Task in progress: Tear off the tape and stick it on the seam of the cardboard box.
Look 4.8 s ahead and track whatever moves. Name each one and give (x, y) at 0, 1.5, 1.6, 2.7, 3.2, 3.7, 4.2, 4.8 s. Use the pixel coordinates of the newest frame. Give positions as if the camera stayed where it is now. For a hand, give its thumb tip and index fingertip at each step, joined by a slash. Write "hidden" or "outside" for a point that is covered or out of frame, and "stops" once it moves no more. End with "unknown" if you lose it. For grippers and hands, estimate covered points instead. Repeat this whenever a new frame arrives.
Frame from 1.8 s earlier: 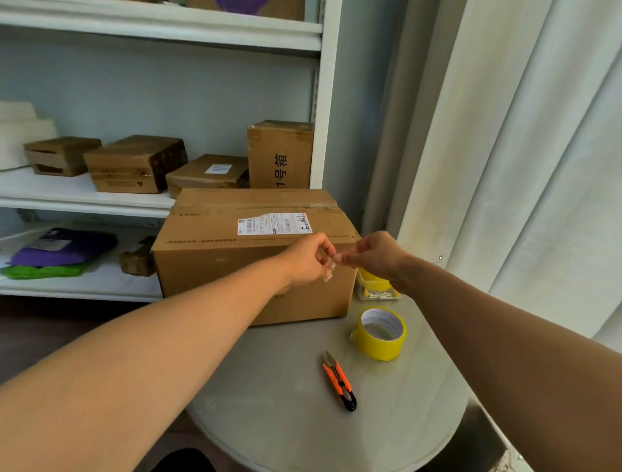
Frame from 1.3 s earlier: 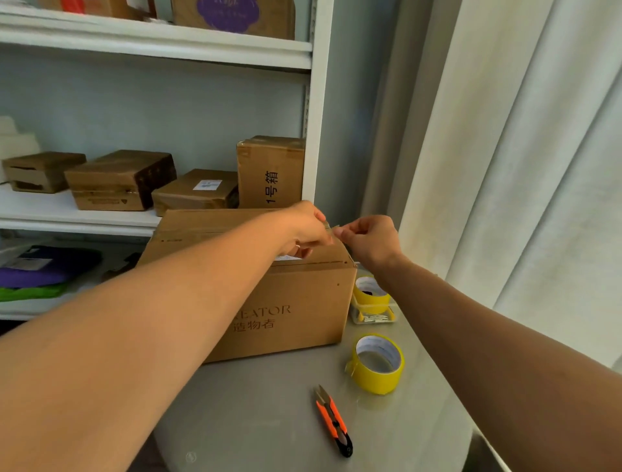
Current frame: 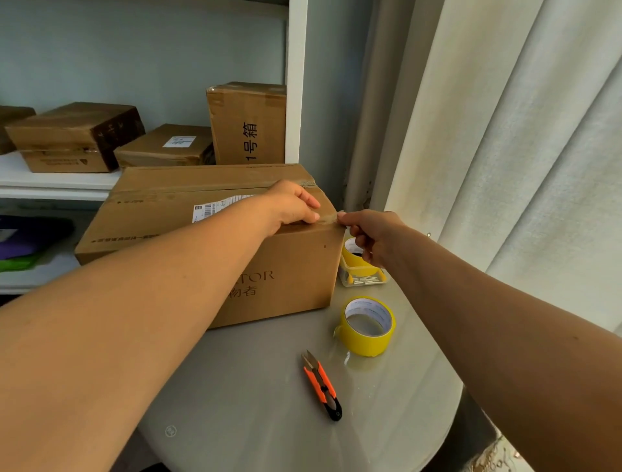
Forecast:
left hand: (319, 219)/(322, 207) (319, 225)/(331, 217) (320, 224)/(332, 216) (323, 219)/(326, 218) (313, 220)/(329, 218) (339, 285)/(346, 279) (342, 330)/(337, 328) (335, 327)/(336, 330)
right hand: (335, 217)/(344, 227) (338, 210)/(344, 221) (340, 210)/(345, 220) (331, 213)/(338, 223) (346, 220)/(338, 226) (354, 279)/(348, 275) (353, 341)/(337, 296) (352, 329)/(343, 290)

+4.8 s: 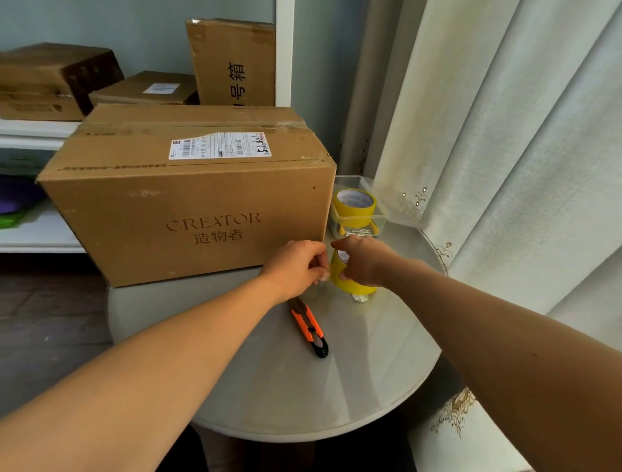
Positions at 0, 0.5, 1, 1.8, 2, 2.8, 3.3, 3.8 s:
orange and black snips: (309, 327) (309, 327) (310, 328) (338, 260) (329, 263) (322, 268) (330, 292) (324, 320)
left hand: (323, 271)/(324, 273) (308, 272)/(304, 272) (300, 268)/(309, 272) (302, 271)/(306, 277) (301, 272)/(304, 276) (302, 271)/(304, 275) (296, 271)/(298, 271) (293, 271)/(298, 272)
right hand: (340, 274)/(333, 238) (335, 281)/(337, 233) (281, 328)/(309, 287) (329, 253)/(320, 234) (322, 253)/(315, 233) (312, 258)/(308, 245) (326, 301)/(333, 296) (313, 263)/(311, 240)

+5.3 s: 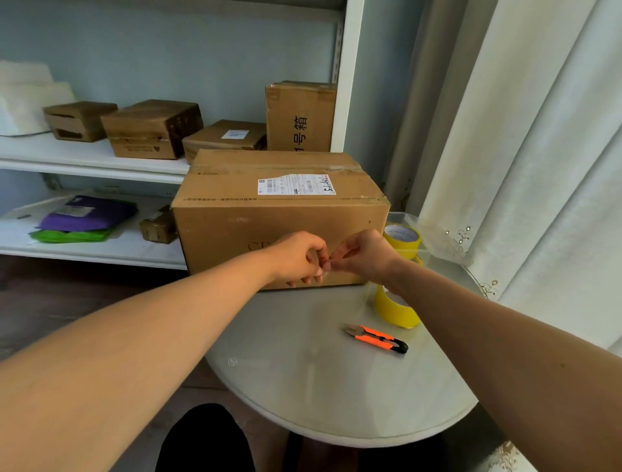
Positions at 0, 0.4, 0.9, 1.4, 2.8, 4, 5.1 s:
piece of clear tape: (328, 264) (319, 261) (322, 248) (369, 185) (335, 166) (345, 200) (344, 199)
left hand: (321, 268)/(326, 269) (312, 257)/(318, 258) (317, 255)/(323, 254) (267, 169)/(271, 155) (336, 158)/(328, 160) (343, 203)/(334, 205) (334, 202)/(328, 206)
right hand: (321, 267)/(330, 263) (321, 260)/(325, 258) (320, 247)/(328, 251) (370, 181)/(368, 188) (347, 169)/(344, 183) (349, 202)/(354, 213) (347, 195)/(353, 205)

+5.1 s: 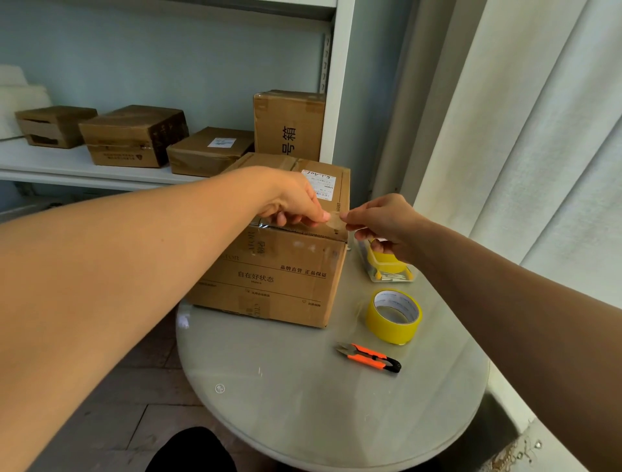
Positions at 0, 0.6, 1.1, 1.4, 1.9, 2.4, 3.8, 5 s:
large CREATOR cardboard box: (274, 241) (274, 241) (274, 241) (274, 241) (274, 241) (274, 241) (233, 243) (246, 235)
orange and black snips: (369, 358) (369, 358) (369, 358) (369, 358) (369, 358) (369, 358) (369, 358) (417, 321)
piece of clear tape: (335, 218) (329, 215) (330, 217) (334, 222) (335, 232) (335, 236) hidden hidden
left hand: (326, 221)/(319, 224) (315, 208)/(308, 210) (327, 205)/(325, 212) (332, 216)/(327, 217) (331, 233)/(328, 222) (331, 233)/(336, 230) (259, 248)/(291, 223) (372, 315)/(366, 302)
right hand: (339, 214)/(345, 224) (336, 212)/(343, 219) (334, 228)/(347, 235) (335, 227)/(347, 236) (335, 229)/(346, 238) (331, 233)/(339, 239) (307, 213)/(321, 219) (405, 323)/(413, 316)

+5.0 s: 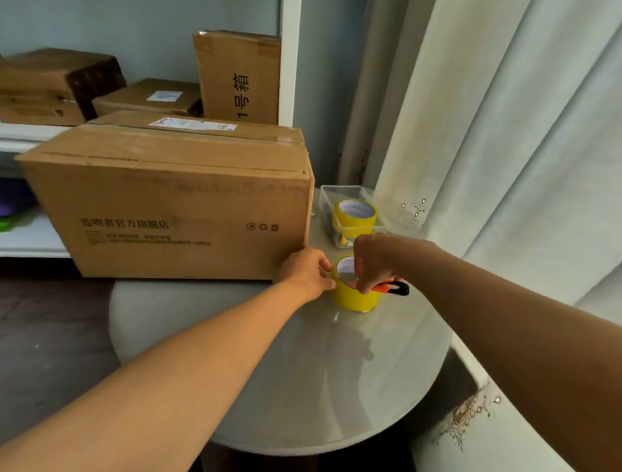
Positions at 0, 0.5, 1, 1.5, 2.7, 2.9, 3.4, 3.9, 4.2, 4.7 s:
yellow tape roll: (357, 284) (347, 281) (354, 282) (351, 300) (352, 288) stops
orange and black snips: (379, 287) (355, 282) (361, 278) (346, 287) (365, 268) (353, 267) (338, 273) (329, 280) (330, 286) (341, 312)
left hand: (335, 283)/(329, 270) (319, 278)/(319, 279) (324, 292)/(324, 292) (317, 293)/(317, 292) (310, 293)/(312, 293) (310, 294)/(312, 294) (312, 290)/(312, 294) (311, 289)/(314, 293) (311, 290)/(312, 295) (308, 295)/(307, 295)
right hand: (368, 289)/(376, 282) (337, 297)/(345, 271) (347, 297)/(361, 274) (329, 313)/(346, 285) (334, 278)/(357, 274) (329, 277)/(334, 260) (326, 276)/(317, 249) (320, 272)/(311, 252) (318, 273)/(309, 262) (325, 321)/(332, 304)

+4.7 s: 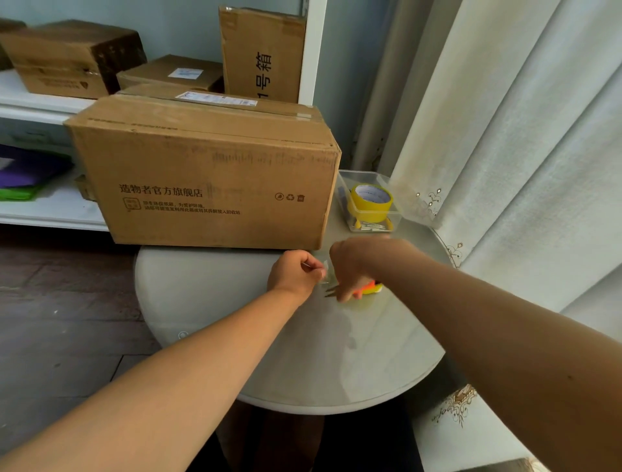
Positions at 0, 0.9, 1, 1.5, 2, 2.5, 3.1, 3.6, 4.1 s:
large CREATOR cardboard box: (208, 167) (208, 167) (208, 167) (208, 167) (216, 165) (229, 172) (234, 175) (231, 179) (238, 180)
orange and black snips: (356, 288) (354, 301) stops
piece of clear tape: (326, 272) (301, 266) (303, 267) (302, 218) (312, 121) (310, 97) (276, 123) (270, 117) (269, 168)
left hand: (323, 272)/(322, 272) (299, 261)/(299, 262) (302, 264)/(303, 263) (294, 214)/(304, 218) (219, 111)/(203, 82) (217, 130)/(232, 137) (158, 135)/(186, 120) (223, 174)/(238, 145) (258, 154)/(277, 148)
right hand: (340, 295)/(347, 281) (359, 261)/(348, 251) (352, 272)/(338, 241) (297, 225)/(309, 207) (314, 121)/(312, 122) (301, 142)/(310, 101) (274, 119)/(279, 113) (270, 108)/(269, 123) (275, 167)/(281, 177)

